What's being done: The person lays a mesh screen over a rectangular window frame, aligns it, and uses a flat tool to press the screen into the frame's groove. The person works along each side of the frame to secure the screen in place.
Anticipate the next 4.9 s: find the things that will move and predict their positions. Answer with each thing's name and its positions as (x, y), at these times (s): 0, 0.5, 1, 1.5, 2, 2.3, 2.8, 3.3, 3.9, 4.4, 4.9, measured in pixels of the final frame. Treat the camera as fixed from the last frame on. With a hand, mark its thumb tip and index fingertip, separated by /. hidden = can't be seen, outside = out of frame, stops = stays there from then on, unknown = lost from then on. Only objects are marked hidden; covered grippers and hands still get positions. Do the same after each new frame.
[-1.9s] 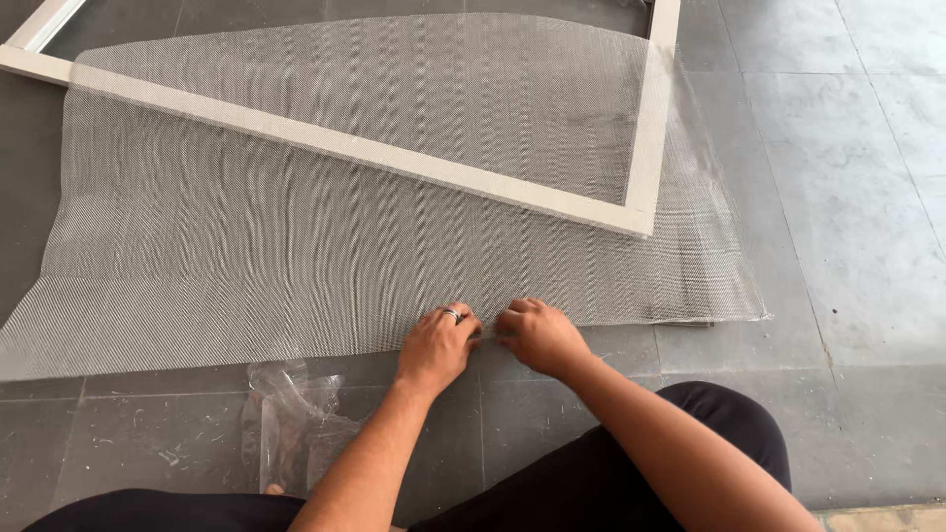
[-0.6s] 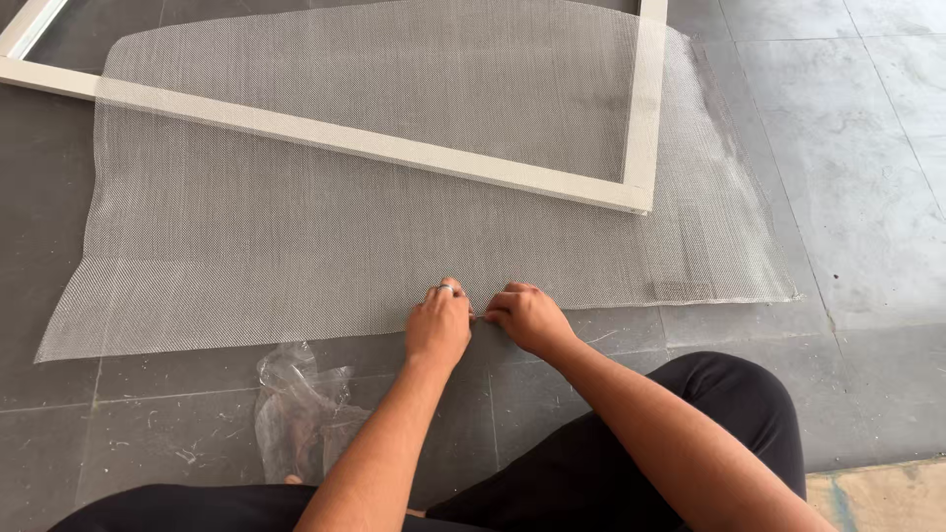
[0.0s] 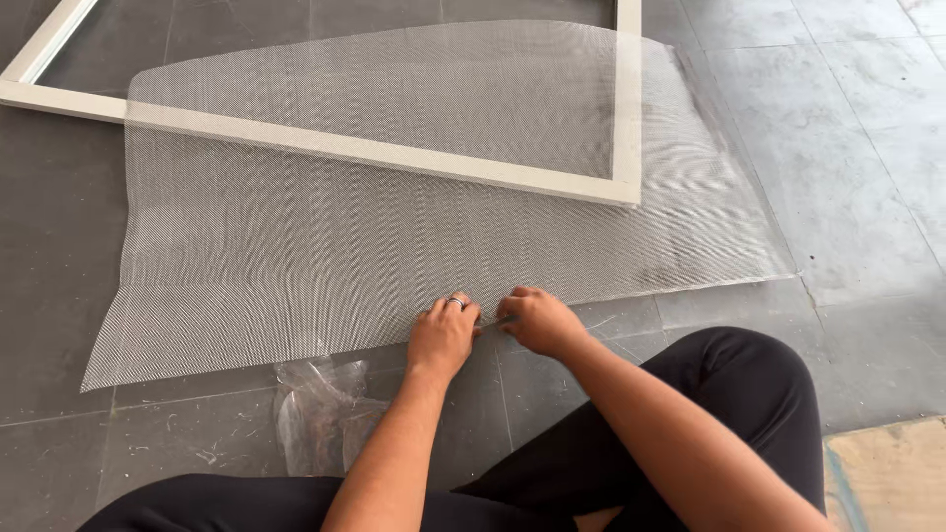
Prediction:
gray mesh screen sheet: (429, 177) (437, 185) (459, 182) (460, 176) (497, 181) (498, 180) (535, 188) (522, 176) (554, 180) (569, 188) (580, 188)
left hand: (477, 329)/(472, 317) (465, 318)/(463, 315) (466, 342)/(460, 326) (457, 322)/(448, 312) (464, 335)/(459, 324) (456, 321)/(454, 318) (465, 348)/(459, 340) (460, 314)/(454, 305) (464, 339)/(460, 329) (466, 342)/(460, 327) (461, 341)/(454, 338)
right hand: (507, 325)/(506, 318) (486, 322)/(489, 320) (497, 331)/(498, 324) (478, 319)/(482, 316) (492, 329)/(491, 323) (477, 326)/(479, 321) (499, 340)/(500, 332) (482, 323)/(485, 319) (481, 337)/(485, 330) (495, 330)/(503, 326) (474, 340)/(479, 336)

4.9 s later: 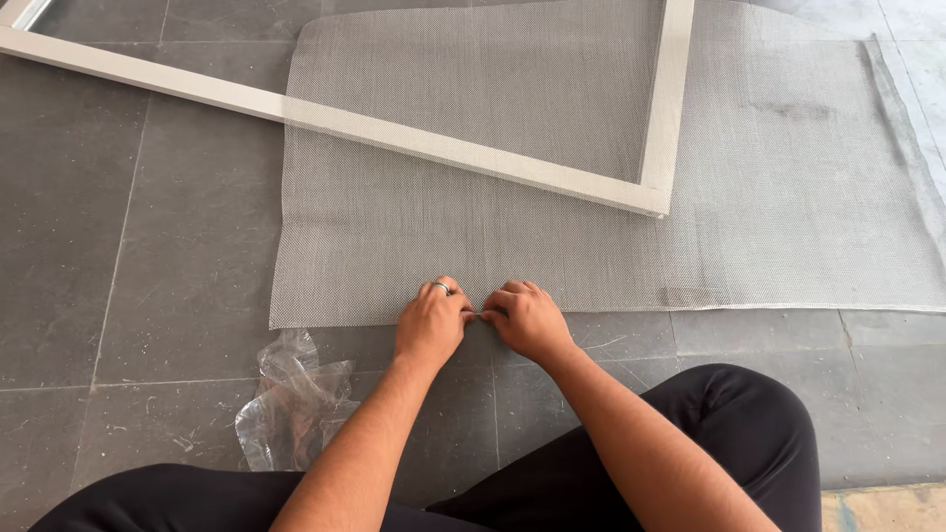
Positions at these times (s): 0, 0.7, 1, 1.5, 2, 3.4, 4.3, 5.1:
gray mesh screen sheet: (603, 160) (633, 164) (642, 157) (649, 155) (660, 156) (714, 153) (712, 164) (709, 158)
left hand: (471, 315)/(465, 311) (470, 317)/(467, 308) (473, 295)/(471, 292) (473, 308)/(471, 295) (471, 293)/(472, 290) (489, 301)/(485, 296) (461, 312)/(458, 298) (443, 310)/(438, 292)
right hand: (485, 314)/(490, 310) (489, 321)/(494, 312) (492, 302)/(497, 299) (506, 299)/(504, 296) (492, 299)/(495, 296) (506, 309)/(512, 302) (479, 316)/(486, 305) (475, 311)/(481, 300)

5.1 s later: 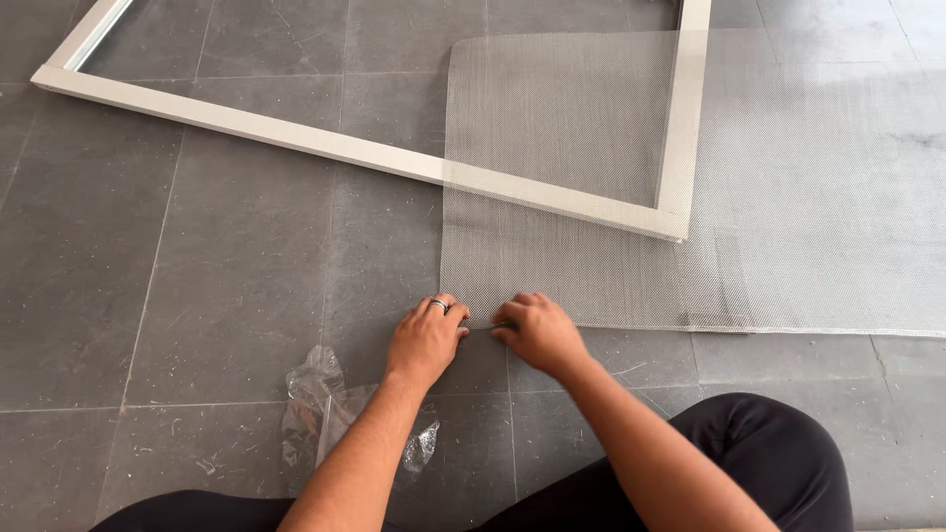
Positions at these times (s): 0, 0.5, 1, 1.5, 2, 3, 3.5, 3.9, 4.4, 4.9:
gray mesh screen sheet: (732, 183) (727, 182) (725, 181) (753, 179) (743, 180) (710, 169) (559, 215) (473, 124) (436, 122) (414, 54)
white rectangular window frame: (406, 47) (406, 47) (406, 47) (406, 47) (406, 47) (406, 47) (406, 47) (406, 47) (406, 47) (413, 27)
left hand: (466, 330)/(461, 313) (462, 325)/(461, 313) (458, 306)/(453, 304) (463, 323)/(458, 307) (453, 312)/(444, 300) (169, 414)/(155, 389) (425, 288)/(402, 263) (301, 119)/(271, 106) (418, 205)/(398, 195) (463, 170)/(426, 146)
right hand: (497, 332)/(503, 320) (482, 325)/(489, 320) (479, 313)/(492, 313) (479, 324)/(485, 314) (475, 318)/(482, 307) (512, 224)/(495, 215) (538, 276)/(564, 233) (670, 255)/(721, 243) (710, 220)/(722, 214) (643, 168)/(669, 148)

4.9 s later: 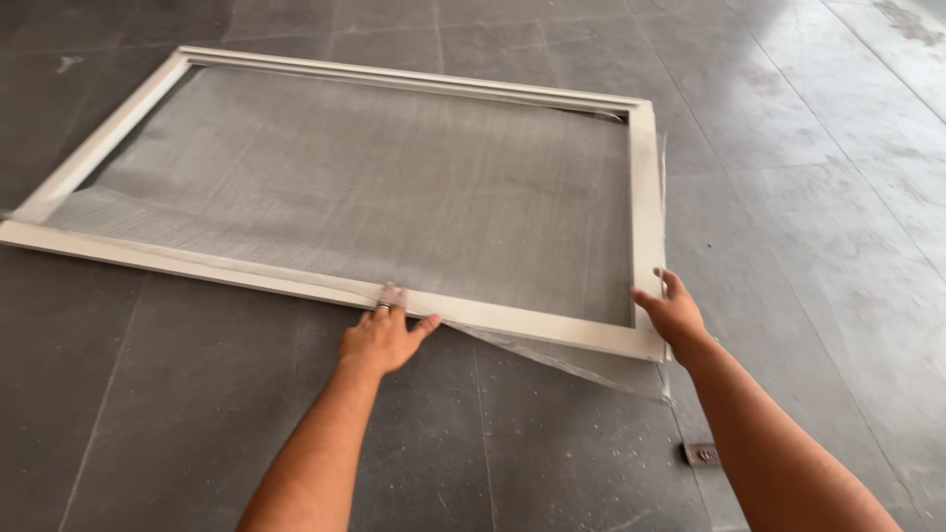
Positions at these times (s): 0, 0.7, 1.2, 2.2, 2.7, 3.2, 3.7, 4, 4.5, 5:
gray mesh screen sheet: (377, 199) (337, 243) (315, 304) (293, 302) (285, 296) (306, 300) (286, 295) (309, 277) (381, 284) (381, 291)
white rectangular window frame: (370, 185) (333, 254) (274, 356) (274, 356) (274, 356) (274, 356) (255, 352) (297, 318) (375, 314) (392, 347)
left hand: (437, 320)/(396, 289) (378, 404)/(340, 366) (319, 432)/(293, 408) (308, 449)/(255, 438) (317, 443)/(249, 443) (320, 437)/(253, 440) (324, 449)/(248, 453) (282, 418)/(223, 413) (277, 439)/(220, 427) (265, 520)/(224, 503)
right hand: (636, 297)/(661, 272) (620, 386)/(652, 354) (608, 428)/(635, 387) (612, 416)/(620, 404) (619, 414)/(629, 401) (616, 412)/(636, 392) (597, 414)/(634, 416) (547, 470)/(558, 494) outside (748, 434)/(767, 453)

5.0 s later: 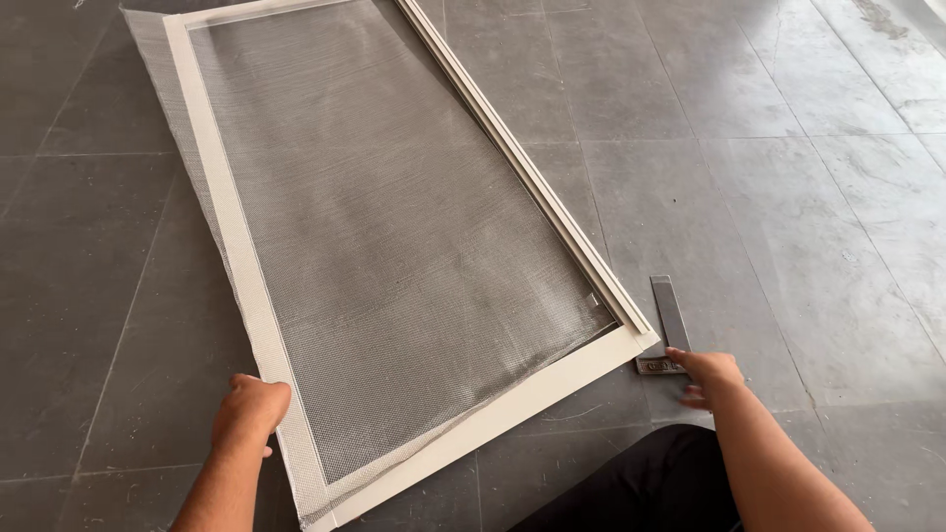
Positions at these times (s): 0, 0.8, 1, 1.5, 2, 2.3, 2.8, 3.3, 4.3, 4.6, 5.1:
gray mesh screen sheet: (377, 222) (369, 213) (370, 206) (384, 208) (395, 202) (397, 207) (375, 208) (374, 216) (385, 203) (400, 205) (412, 193)
dark metal try square: (668, 328) (669, 308) (638, 301) (648, 304) (633, 304) (631, 292) (562, 300) (572, 329) (611, 301) (608, 288) (596, 280)
left hand: (277, 395)/(240, 386) (466, 398)/(460, 395) (464, 395)/(460, 391) (486, 411)/(484, 401) (487, 418)/(482, 404) (485, 415)/(482, 401) (484, 414)/(475, 402) (486, 412)/(475, 406) (271, 343)/(240, 337) (295, 329)/(288, 299) (273, 338)/(257, 314)
right hand: (671, 353)/(685, 369) (685, 324)/(682, 326) (659, 315)/(651, 316) (663, 306)/(666, 309) (627, 303)/(644, 305) (628, 303)/(635, 296) (575, 319)/(575, 302) (563, 337)/(560, 316) (604, 318)/(620, 308) (608, 305)/(619, 297) (599, 300)/(610, 290)

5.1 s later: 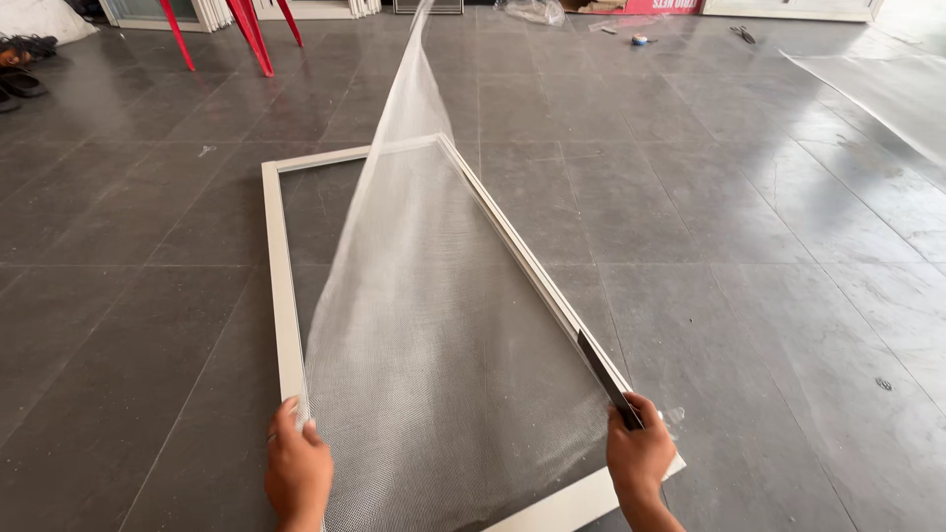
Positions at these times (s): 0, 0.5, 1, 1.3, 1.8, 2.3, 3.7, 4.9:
gray mesh screen sheet: (443, 303) (407, 301) (413, 306) (410, 306) (414, 285) (425, 301) (416, 325) (419, 330)
white rectangular window frame: (439, 331) (439, 331) (439, 331) (408, 314) (406, 296) (405, 310) (393, 335) (390, 332)
dark metal try square: (613, 387) (605, 311) (650, 408) (654, 407) (667, 434) (535, 433) (373, 484) (327, 492)
left hand: (309, 432)/(299, 409) (318, 449)/(300, 428) (320, 454)/(296, 438) (312, 482)/(266, 484) (308, 463)/(273, 468) outside (317, 466)/(298, 480) (300, 440)/(292, 414)
right hand: (616, 407)/(627, 397) (613, 332)/(620, 322) (645, 415)/(663, 409) (661, 408)/(666, 410) (684, 433)/(673, 436) (553, 435)/(553, 432) (373, 478)/(381, 463) (313, 498)/(336, 480)

